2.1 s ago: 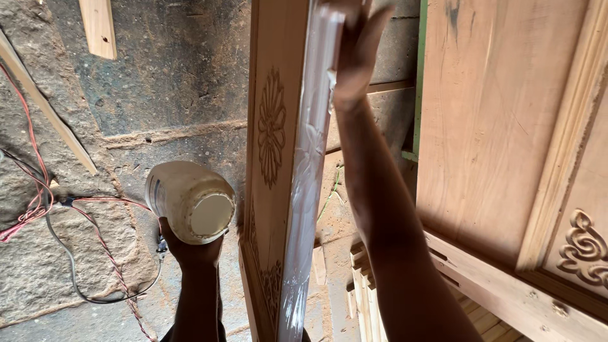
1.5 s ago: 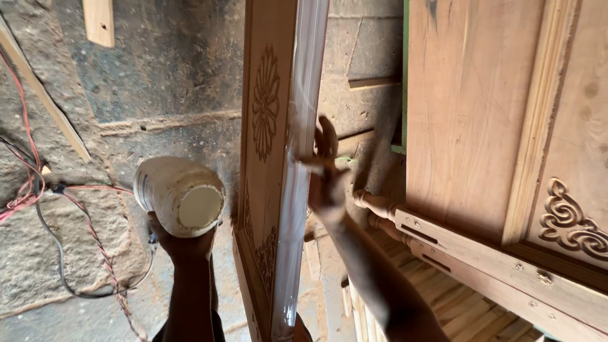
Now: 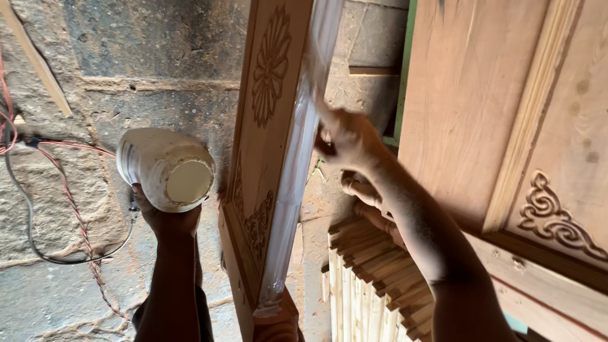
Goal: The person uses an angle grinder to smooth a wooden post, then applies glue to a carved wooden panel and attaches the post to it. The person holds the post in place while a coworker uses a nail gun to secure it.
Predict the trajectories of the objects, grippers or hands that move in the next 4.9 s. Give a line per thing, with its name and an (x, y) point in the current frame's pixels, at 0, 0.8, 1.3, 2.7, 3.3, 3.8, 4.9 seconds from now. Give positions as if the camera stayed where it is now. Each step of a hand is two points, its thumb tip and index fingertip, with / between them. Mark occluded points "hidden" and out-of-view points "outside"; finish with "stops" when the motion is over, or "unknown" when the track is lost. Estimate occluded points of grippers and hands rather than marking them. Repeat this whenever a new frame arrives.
white plastic glue jar: (166, 169) (157, 166) (122, 109) outside outside (77, 0) outside
left hand: (131, 188)/(159, 158) (123, 187)/(153, 157) (65, 109)/(107, 83) outside outside outside outside
right hand: (329, 158)/(322, 104) (301, 260)/(287, 250) (346, 14)/outside outside outside outside outside

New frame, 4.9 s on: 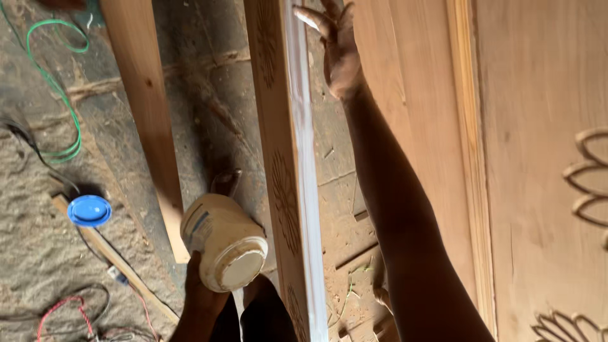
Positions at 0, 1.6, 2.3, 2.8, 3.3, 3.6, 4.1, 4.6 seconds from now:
white plastic glue jar: (223, 241) (226, 219) (235, 231) (238, 232) (232, 225) (235, 223) (231, 220) (236, 214)
left hand: (195, 252)/(218, 238) (204, 208)/(220, 204) (216, 224)/(225, 213) (220, 227)/(227, 215) (223, 220)/(227, 212) (215, 209)/(231, 206) (207, 210)/(221, 203) (201, 205)/(217, 198)
right hand: (359, 25)/outside outside (316, 70)/(287, 84) (362, 108)/(329, 110) (318, 48)/(308, 11) (350, 14)/outside outside outside

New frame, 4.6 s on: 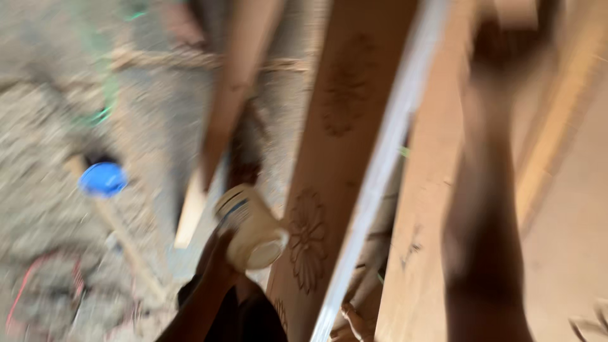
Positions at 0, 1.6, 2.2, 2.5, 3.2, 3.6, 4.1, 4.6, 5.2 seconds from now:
white plastic glue jar: (250, 226) (35, 236) (47, 221) (54, 228) stops
blue jar lid: (103, 180) (33, 207) (23, 246) (28, 249) stops
long wooden rail with drilled holes: (233, 95) (233, 95) (233, 95) (233, 95) (287, 295) outside outside outside outside
left hand: (225, 222)/(239, 213) outside (27, 237)/outside unknown
right hand: (469, 40)/outside outside outside (154, 282)/(190, 253) outside outside outside outside outside

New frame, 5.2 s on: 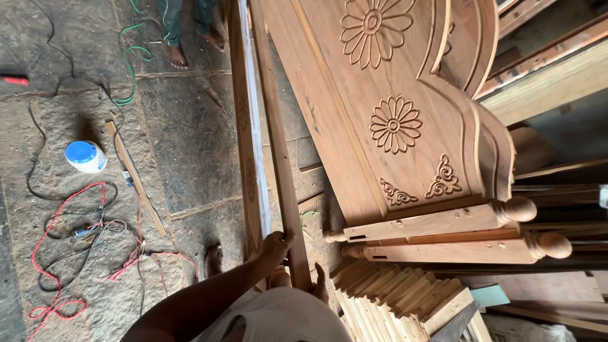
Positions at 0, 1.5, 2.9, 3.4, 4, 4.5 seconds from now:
long wooden rail with drilled holes: (278, 133) (260, 142) (257, 203) (252, 162) (245, 79) (247, 36)
left hand: (296, 235)/(292, 241) (283, 244)/(259, 236) (271, 244)/(243, 230) (280, 237)/(244, 220) (262, 129)/(237, 123) (247, 75)/(226, 71)
right hand: (292, 285)/(317, 257) (272, 253)/(285, 231) (336, 324)/(350, 318) (346, 300)/(365, 293) (346, 231)/(365, 229) (320, 76)/(330, 74)

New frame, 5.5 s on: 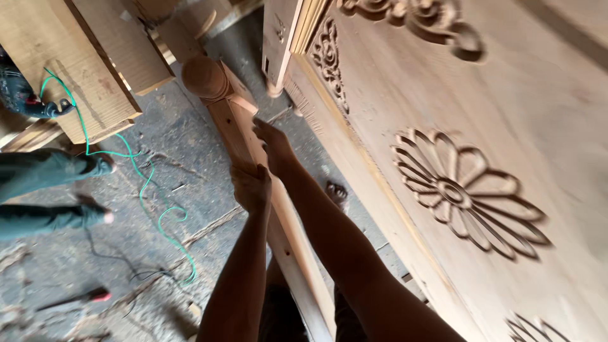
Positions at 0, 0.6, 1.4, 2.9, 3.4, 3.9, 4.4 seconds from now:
long wooden rail with drilled holes: (280, 233) (279, 234) (280, 238) (281, 246) (284, 249) (286, 254) (286, 256)
left hand: (265, 157)/(227, 157) (263, 164)/(232, 166) (260, 171)/(231, 170) (269, 163)/(244, 160) (271, 166)/(245, 166) (274, 176)/(248, 176) (275, 177)/(249, 178)
right hand: (251, 115)/(245, 106) (225, 88)/(220, 90) (234, 112)/(218, 86) (210, 139)/(239, 115) (211, 137)/(242, 112) (212, 139)/(242, 118) (214, 140)/(241, 122)

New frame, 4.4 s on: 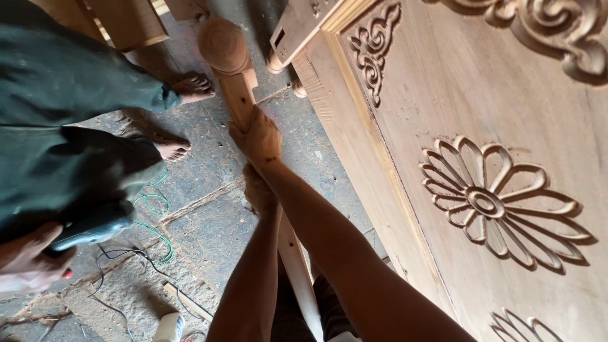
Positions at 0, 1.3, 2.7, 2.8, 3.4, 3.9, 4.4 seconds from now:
long wooden rail with drilled holes: (289, 247) (292, 251) (283, 227) (282, 227) (282, 229) stops
left hand: (278, 163)/(249, 161) (280, 165)/(250, 165) (309, 262)/(287, 257) (309, 261)/(289, 257) (307, 261)/(288, 257) (306, 264)/(286, 261) (306, 265)/(284, 264)

